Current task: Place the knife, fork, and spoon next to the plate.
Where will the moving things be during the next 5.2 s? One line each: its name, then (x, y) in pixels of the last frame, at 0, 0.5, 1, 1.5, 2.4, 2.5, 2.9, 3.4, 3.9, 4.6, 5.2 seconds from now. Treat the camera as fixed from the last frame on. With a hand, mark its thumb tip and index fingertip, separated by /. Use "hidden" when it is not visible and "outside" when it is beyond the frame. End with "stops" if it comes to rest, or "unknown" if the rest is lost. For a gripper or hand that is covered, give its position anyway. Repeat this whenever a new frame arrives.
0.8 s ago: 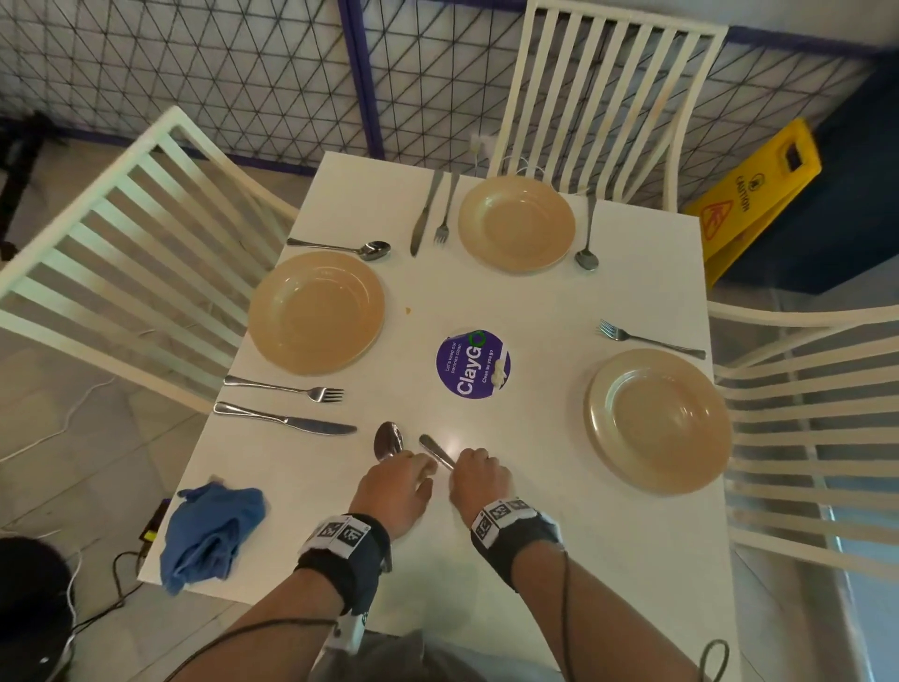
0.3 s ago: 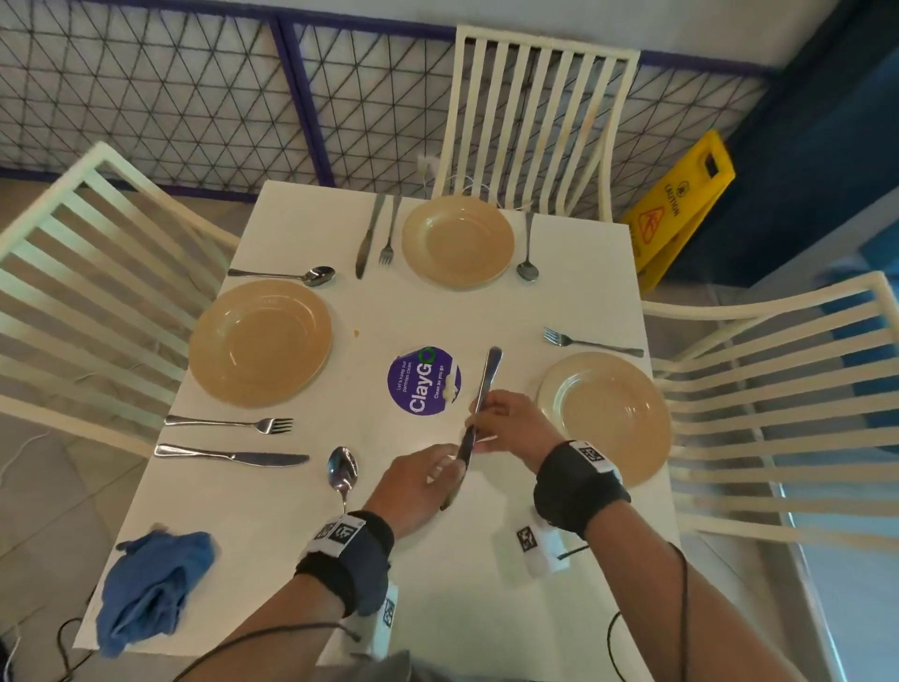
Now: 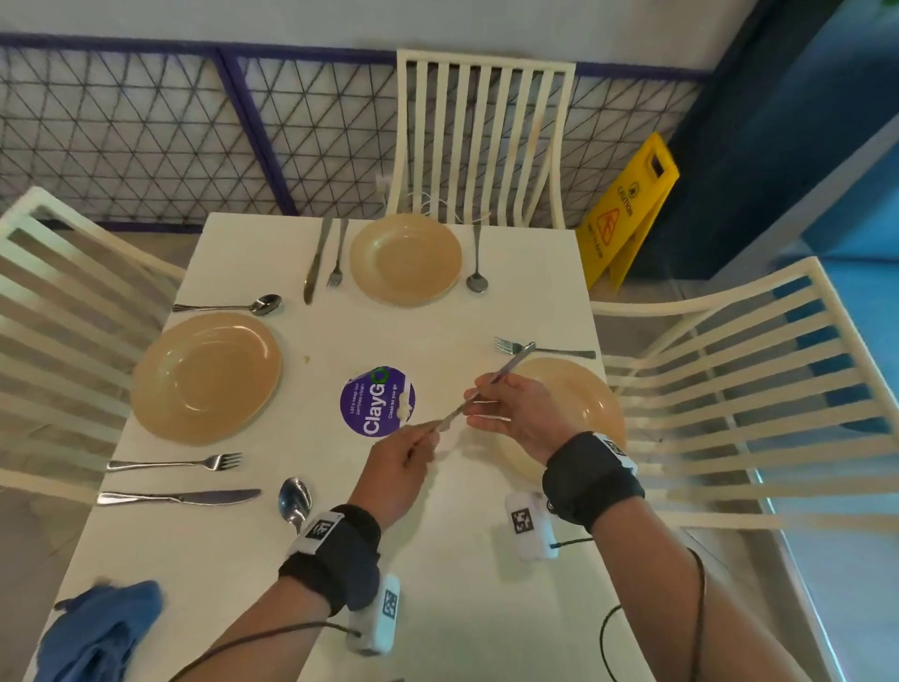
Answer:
silver table knife: (472, 398) (536, 357) (544, 314) (534, 322) stops
silver spoon: (298, 529) (298, 529) (298, 529) (298, 529) (298, 529) (298, 529) (298, 529) (298, 529) (298, 529) (372, 496) (539, 516)
left hand: (428, 436)/(446, 427) (491, 373)/(495, 351) (509, 319)/(508, 306) (504, 319)/(508, 313) (492, 321)/(500, 316) (492, 321)/(499, 315) (483, 318)/(488, 308) (373, 436)/(377, 416) (282, 517)/(276, 496) (331, 451)/(344, 443) (474, 511)/(497, 500)
right hand: (478, 390)/(476, 387) (565, 350)/(574, 342) (574, 325)/(580, 316) (567, 330)/(566, 322) (573, 327)/(567, 321) (573, 327)/(568, 319) (581, 320)/(579, 309) (529, 360)/(525, 348) (334, 537)/(339, 531) (391, 533)/(388, 544) (577, 525)/(588, 526)

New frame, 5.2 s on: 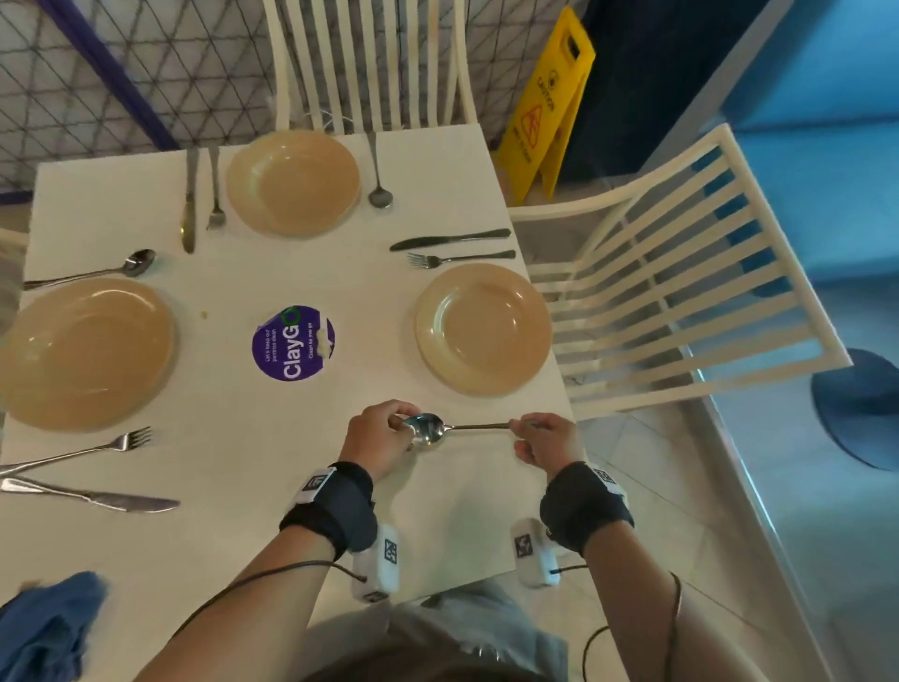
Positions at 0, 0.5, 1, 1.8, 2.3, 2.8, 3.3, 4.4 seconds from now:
silver spoon: (469, 426) (503, 420) (508, 418) (512, 417) stops
silver table knife: (87, 496) (87, 496) (87, 496) (87, 496) (87, 496) (113, 493) (107, 494) (103, 493)
left hand: (402, 435)/(422, 419) (445, 431)/(460, 417) (450, 430)/(466, 415) (438, 423)/(443, 424) (223, 473)/(235, 459) (26, 517)/(53, 481) (10, 522)/(33, 499) (5, 531)/(24, 506)
right hand: (508, 428)/(518, 426) (539, 409)/(554, 402) (556, 406)/(561, 396) (563, 402)/(562, 392) (400, 435)/(391, 432) (161, 504)/(164, 488) (153, 494)/(153, 479) (158, 484)/(158, 473)

